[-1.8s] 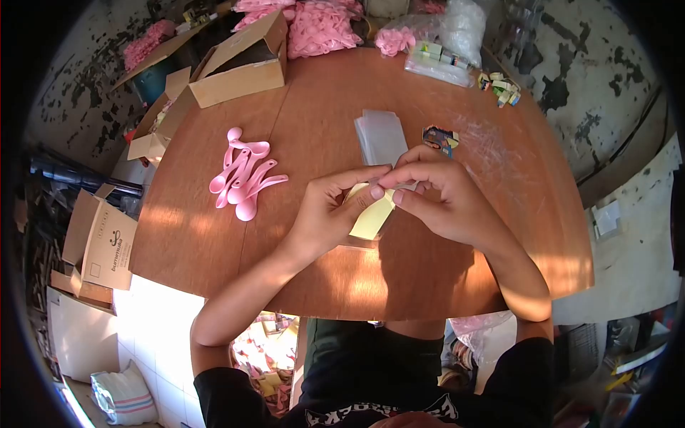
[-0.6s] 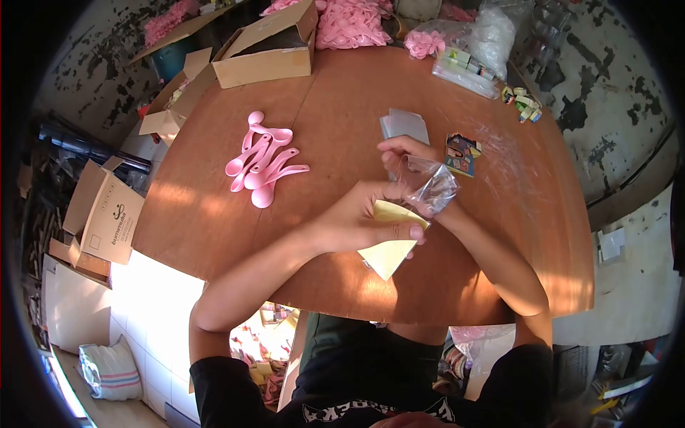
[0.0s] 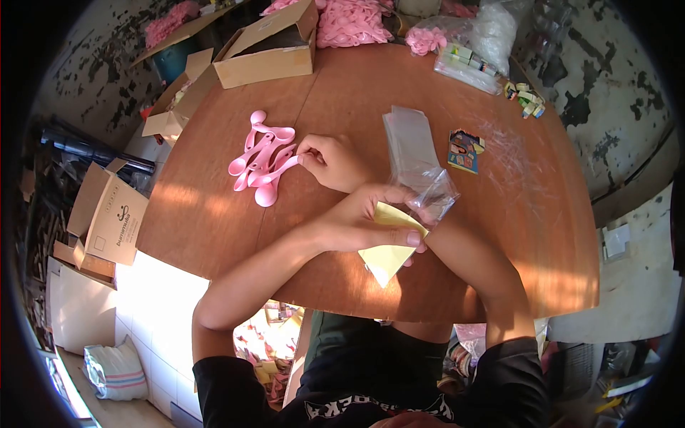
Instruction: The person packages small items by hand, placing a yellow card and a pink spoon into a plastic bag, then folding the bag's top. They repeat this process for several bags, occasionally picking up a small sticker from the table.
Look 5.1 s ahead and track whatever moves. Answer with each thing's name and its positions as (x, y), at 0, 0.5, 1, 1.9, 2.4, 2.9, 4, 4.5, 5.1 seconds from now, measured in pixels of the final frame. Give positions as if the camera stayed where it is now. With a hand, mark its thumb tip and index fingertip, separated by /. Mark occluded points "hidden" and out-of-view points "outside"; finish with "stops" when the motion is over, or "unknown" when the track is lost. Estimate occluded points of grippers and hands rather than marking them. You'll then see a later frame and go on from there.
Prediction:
clear plastic bag: (420, 210) (411, 199) (394, 192) (402, 210) (427, 156) (408, 230) (416, 239) (411, 196) (417, 167)
yellow-backed card: (390, 245) (389, 231) (382, 223) (392, 236) (388, 250) (384, 263) (382, 269) (408, 234) (413, 201)
pink plastic spoon: (277, 172) (367, 126) (469, 139) (406, 191) (415, 157) (392, 224) (401, 232) (399, 204) (409, 168)
left hand: (420, 243)/(429, 228) (421, 220)/(425, 204) (415, 203)/(413, 182) (422, 209)/(426, 195) (406, 179)/(390, 133) (411, 189)/(418, 187) (415, 207)/(432, 195) (393, 171)/(404, 155) (374, 160)/(375, 126)
right hand: (299, 158)/(297, 152) (405, 115)/(400, 112) (510, 109)/(508, 91) (416, 172)/(412, 168) (444, 144)/(443, 133) (429, 186)/(428, 172) (449, 193)/(453, 189) (519, 149)/(516, 148) (432, 167)/(451, 105)

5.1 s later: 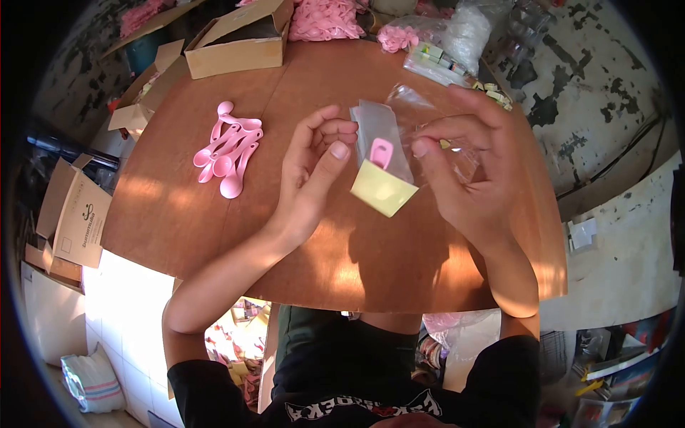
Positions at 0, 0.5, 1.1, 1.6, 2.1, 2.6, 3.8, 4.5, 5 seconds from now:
clear plastic bag: (387, 155) (375, 185) (390, 206) (395, 217) (395, 220) hidden hidden hidden hidden
yellow-backed card: (383, 188) (374, 214) (384, 230) (388, 238) (391, 237) hidden hidden hidden hidden
pink plastic spoon: (380, 155) (369, 174) (382, 194) (383, 200) (387, 199) hidden hidden hidden hidden
clear plastic bag: hidden hidden hidden hidden hidden hidden (385, 142) (385, 142) (376, 173)
left hand: (346, 147)/(347, 115) (383, 182)/(389, 167) (377, 184)/(391, 175) (373, 188)/(389, 188) (389, 221)/(395, 195) (267, 330)/(272, 311) (365, 179)/(376, 162) (363, 183)/(374, 163) (363, 174)/(378, 161)
right hand: (403, 154)/(425, 94) (408, 154)/(423, 104) (414, 192)/(408, 183) (419, 200)/(411, 193) (416, 207)/(410, 189) (409, 185)/(408, 165) (386, 191)/(397, 156) (409, 178)/(440, 136) (385, 207)/(376, 178)

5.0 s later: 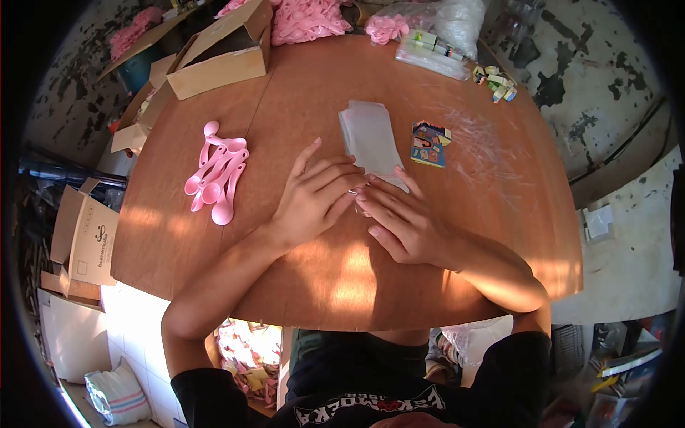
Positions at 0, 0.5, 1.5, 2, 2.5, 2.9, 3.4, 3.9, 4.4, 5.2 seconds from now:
pink plastic spoon: (223, 179) (223, 179) (223, 179) (223, 179) (223, 179) (223, 179) (223, 179) (225, 175) (242, 162) (387, 126)
clear plastic bag: (366, 187) (340, 169) (349, 171) (367, 201) (359, 204) (346, 208) (355, 198) (367, 206) (359, 206) (348, 202)
yellow-backed card: (428, 148) (425, 174) (396, 319) (400, 144) (369, 179) (343, 219) (342, 229) (339, 251) (337, 249) (338, 226)
left hand: (350, 191)/(364, 177) (329, 163)/(331, 146) (334, 171)/(346, 171) (357, 199)/(365, 188) (359, 197)/(369, 193) (354, 194)/(367, 165) (361, 208)/(366, 189) (360, 242)/(369, 220) (362, 241)/(365, 231) (362, 201)/(361, 184)
right hand: (376, 226)/(362, 197) (421, 229)/(428, 195) (420, 342)/(407, 335) (438, 146)/(430, 129) (402, 159)/(400, 151) (361, 200)/(351, 194) (358, 100)/(346, 88) (243, 167)/(230, 159) (272, 156)/(264, 147) (420, 97)/(404, 106)

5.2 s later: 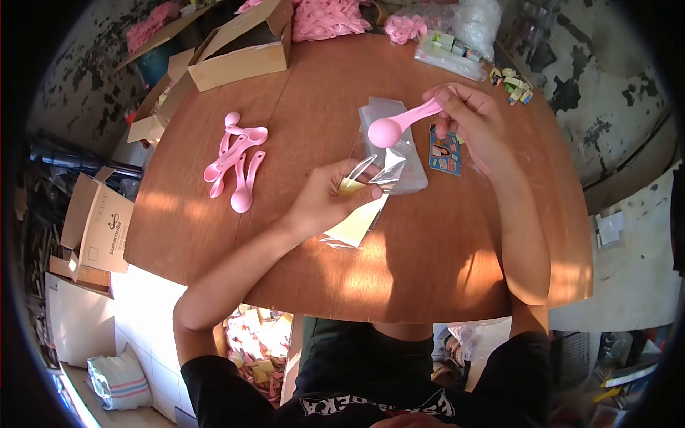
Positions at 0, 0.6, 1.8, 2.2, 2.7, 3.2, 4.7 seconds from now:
pink plastic spoon: (407, 119) (370, 155) (366, 220) (367, 234) (368, 248) (372, 246) (360, 199)
clear plastic bag: (366, 193) (362, 202) (388, 226) (381, 241) (387, 248) (376, 261) (374, 211)
yellow-backed card: (355, 216) (353, 224) (374, 265) (363, 275) (352, 285) (356, 286) (371, 227)
left hand: (381, 191)/(380, 175) (374, 185)/(378, 171) (371, 177)/(391, 168) (382, 204)/(395, 196) (386, 221)/(401, 210) (385, 221)/(398, 209) (354, 195)/(354, 155)
right hand: (439, 92)/(424, 100) (387, 130)/(389, 121) (407, 171)/(401, 160) (403, 192)/(399, 185) (440, 177)/(441, 173) (402, 212)/(409, 208) (370, 193)/(372, 183)

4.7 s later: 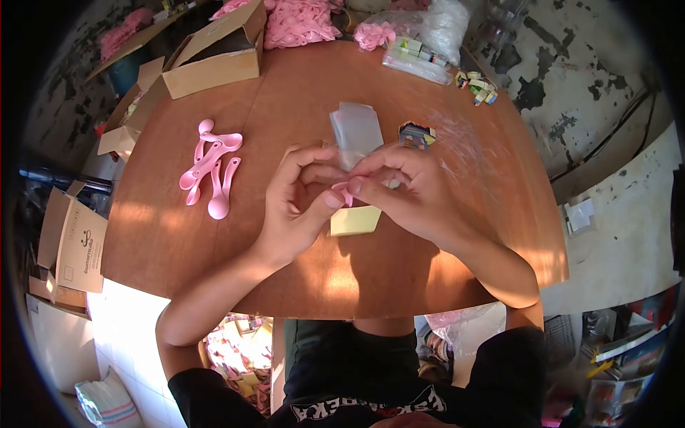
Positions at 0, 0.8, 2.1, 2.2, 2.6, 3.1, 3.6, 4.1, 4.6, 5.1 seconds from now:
pink plastic spoon: (345, 194) (370, 158) (359, 196) (359, 195) (357, 201) (354, 193) hidden hidden hidden hidden
clear plastic bag: (356, 205) (375, 166) (375, 208) (375, 209) (373, 216) (371, 216) (307, 375) hidden hidden hidden
yellow-backed card: (354, 220) (370, 185) (370, 233) (370, 235) (369, 236) (369, 236) (300, 376) hidden hidden hidden
clear plastic bag: hidden hidden hidden hidden hidden hidden (370, 146) (370, 146) (367, 160) (329, 181)
left hand: (338, 191)/(335, 154) (354, 203)/(337, 144) (346, 186)/(365, 175) (345, 186)/(364, 175) (342, 189)/(361, 185) (355, 206)/(360, 185) (290, 374)/(303, 362) (320, 401)/(342, 390) (342, 183)/(362, 157) (338, 184)/(339, 177)
right hand: (352, 188)/(353, 180) (388, 140)/(382, 131) (400, 190)/(392, 181) (403, 189)/(394, 182) (403, 194)/(393, 194) (390, 205)/(388, 189) (391, 190)/(387, 169) (372, 199)/(374, 168) (376, 203)/(367, 187) (404, 186)/(410, 157)

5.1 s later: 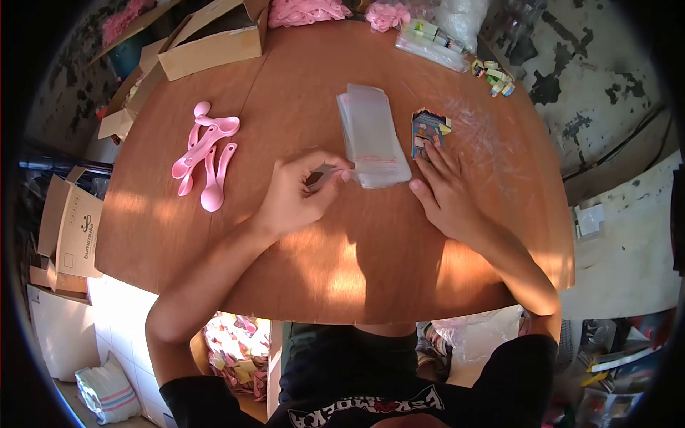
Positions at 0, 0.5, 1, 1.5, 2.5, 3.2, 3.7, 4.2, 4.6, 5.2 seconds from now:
clear plastic bag: (334, 173) (343, 145) (345, 150) (355, 168) (302, 129) (243, 73) (352, 174) (342, 191) (331, 194) (328, 163)
yellow-backed card: (427, 137) (427, 284) (435, 242) (370, 157) (351, 175) stops
yellow-backed card: hidden (418, 145) (418, 145) (418, 145) (423, 138) (414, 309) (402, 131) (341, 190) (324, 201) (311, 184)
left hand: (344, 177)/(345, 170) (332, 153)/(339, 145) (333, 158)/(342, 156) (341, 171)/(348, 169) (285, 128)/(286, 119) (234, 94)/(242, 82) (337, 174)/(345, 167) (344, 181)/(354, 171) (341, 176)/(352, 151) (336, 168)/(345, 129)
right hand: (417, 181)/(425, 149) (430, 327)/(433, 301) (471, 252)/(478, 242) (398, 144)/(398, 135) (417, 147)/(420, 131) (434, 333)/(425, 330) (454, 147)/(465, 127) (376, 179)/(373, 161) (358, 191)/(346, 165) (344, 187)/(344, 180)

